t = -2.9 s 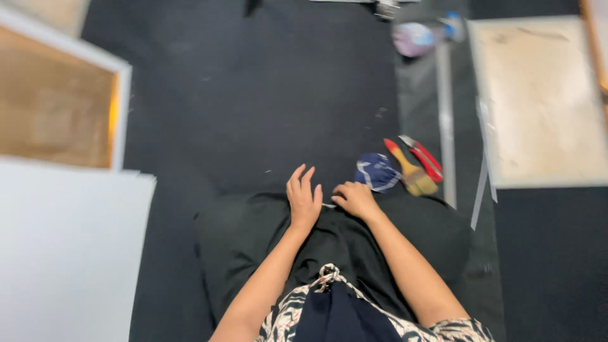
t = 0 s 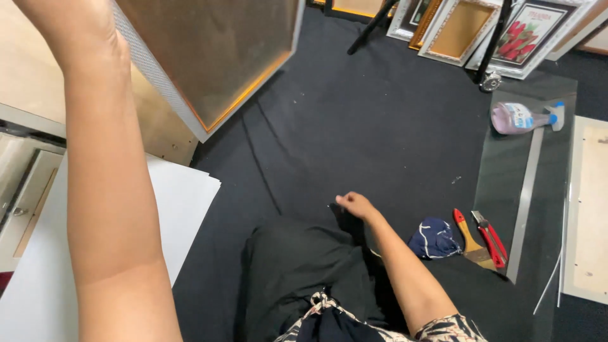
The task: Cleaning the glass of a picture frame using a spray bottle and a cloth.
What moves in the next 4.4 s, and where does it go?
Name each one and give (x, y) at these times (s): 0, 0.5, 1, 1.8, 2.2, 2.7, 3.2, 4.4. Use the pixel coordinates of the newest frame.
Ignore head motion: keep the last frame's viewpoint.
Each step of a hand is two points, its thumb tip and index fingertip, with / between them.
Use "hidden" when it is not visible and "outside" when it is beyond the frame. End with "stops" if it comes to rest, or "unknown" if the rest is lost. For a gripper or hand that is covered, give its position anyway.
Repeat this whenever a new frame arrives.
white picture frame with gold trim: hidden (396, 129) (434, 149) (443, 225) (399, 205) (395, 198) (395, 182) (420, 155)
right hand: (334, 199)/(344, 204) (454, 161)/(454, 152) (500, 196)/(499, 175) (396, 231)/(393, 231) (498, 220)/(505, 223) (458, 234)/(481, 207) (462, 208)/(466, 191) (586, 193)/(559, 183)

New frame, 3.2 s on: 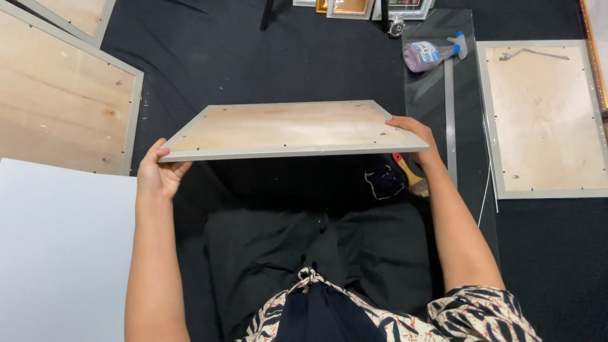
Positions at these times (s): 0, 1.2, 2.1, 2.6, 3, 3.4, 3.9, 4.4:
white picture frame with gold trim: (293, 128) (312, 101) (323, 123) (316, 117) (312, 115) (310, 117) (309, 123) (310, 123)
spray bottle with blue nozzle: (429, 54) (429, 54) (429, 54) (429, 54) (429, 54) (429, 54) (445, 47) (456, 100)
dark blue cloth with white edging: (384, 181) (384, 181) (384, 181) (393, 193) (418, 173) (412, 180) stops
left hand: (164, 149)/(162, 139) (164, 93)/(191, 100) (214, 155)/(236, 150) (287, 161)/(281, 166) (286, 159)/(281, 159) (283, 163)/(278, 164) (290, 167)/(291, 182) (292, 167)/(292, 179)
right hand: (388, 138)/(387, 120) (476, 83)/(465, 84) (414, 145)/(417, 131) (395, 185)/(404, 173) (437, 169)/(433, 162) (415, 135)/(421, 138) (453, 55)/(439, 73) (454, 125)/(450, 128)

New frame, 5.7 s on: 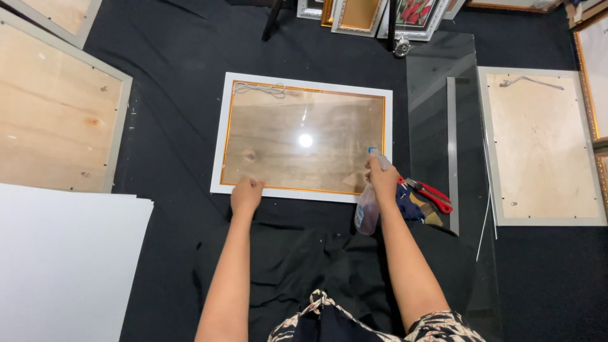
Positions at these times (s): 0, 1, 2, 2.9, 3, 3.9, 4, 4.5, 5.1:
spray bottle with blue nozzle: (371, 198) (309, 199) (443, 138) (407, 114) stops
dark blue cloth with white edging: (408, 203) (408, 203) (408, 203) (392, 202) (392, 201) (330, 148) (295, 150) (354, 149) (333, 172)
left hand: (262, 182)/(255, 187) (241, 184)/(211, 174) (248, 186)/(210, 169) (249, 189)/(212, 173) (248, 190)/(211, 173) (236, 190)/(209, 179) (235, 191)/(210, 179) (235, 197)/(214, 176) (238, 197)/(214, 178)
right hand: (370, 157)/(367, 163) (316, 154)/(313, 164) (448, 125)/(466, 124) (392, 223)/(398, 214) (392, 204)/(395, 192) (317, 144)/(330, 133) (283, 151)/(287, 135) (354, 153)/(363, 144) (336, 180)/(342, 169)

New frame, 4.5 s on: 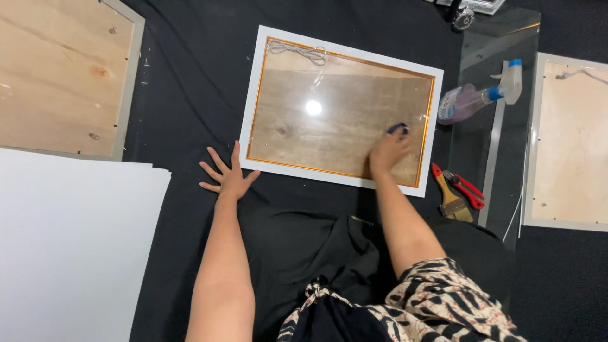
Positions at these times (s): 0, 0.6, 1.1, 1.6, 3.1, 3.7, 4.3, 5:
dark blue cloth with white edging: (396, 133) (369, 157) (396, 176) (245, 152) (422, 191) (360, 158) (359, 136) (266, 108)
left hand: (257, 168)/(235, 143) (261, 169)/(235, 144) (260, 167)/(235, 141) (255, 173)/(231, 143) (253, 168)/(222, 143) (256, 165)/(227, 141) stops
right hand: (389, 133)/(401, 126) (367, 162)/(375, 151) (394, 180)/(405, 171) (249, 163)/(243, 148) (414, 186)/(425, 184) (351, 161)/(363, 152) (353, 143)/(359, 131) (274, 120)/(270, 107)

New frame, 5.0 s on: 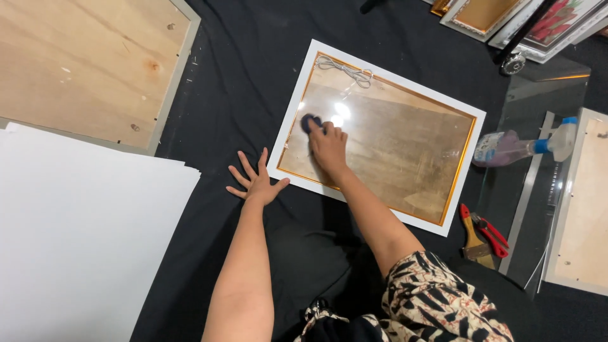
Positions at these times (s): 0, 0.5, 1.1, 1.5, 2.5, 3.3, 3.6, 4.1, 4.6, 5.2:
dark blue cloth with white edging: (312, 124) (384, 132) (324, 130) (452, 153) (332, 85) (315, 88) (441, 120) (323, 66) (456, 110) (469, 122)
right hand: (309, 135)/(307, 122) (380, 137)/(382, 129) (320, 140)/(321, 126) (446, 152)/(457, 147) (322, 93)/(328, 81) (319, 99)/(326, 90) (431, 124)/(444, 116) (316, 76)/(318, 63) (444, 111)/(457, 102) (461, 120)/(474, 117)

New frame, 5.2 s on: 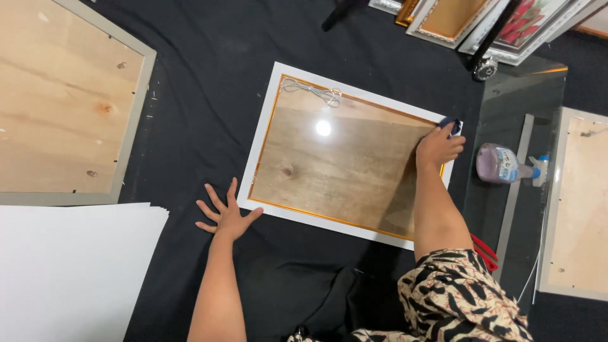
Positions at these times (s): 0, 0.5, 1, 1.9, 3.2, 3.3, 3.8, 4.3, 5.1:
dark blue cloth with white edging: (449, 127) (275, 73) (279, 67) (373, 94) (437, 132) (424, 124) (292, 85) (444, 132) (335, 104)
right hand: (441, 126)/(454, 122) (268, 83)/(269, 68) (273, 77)/(275, 64) (365, 97)/(373, 88) (429, 132)/(443, 127) (413, 125)/(427, 120) (289, 95)/(287, 83) (435, 133)/(445, 128) (327, 112)/(335, 100)

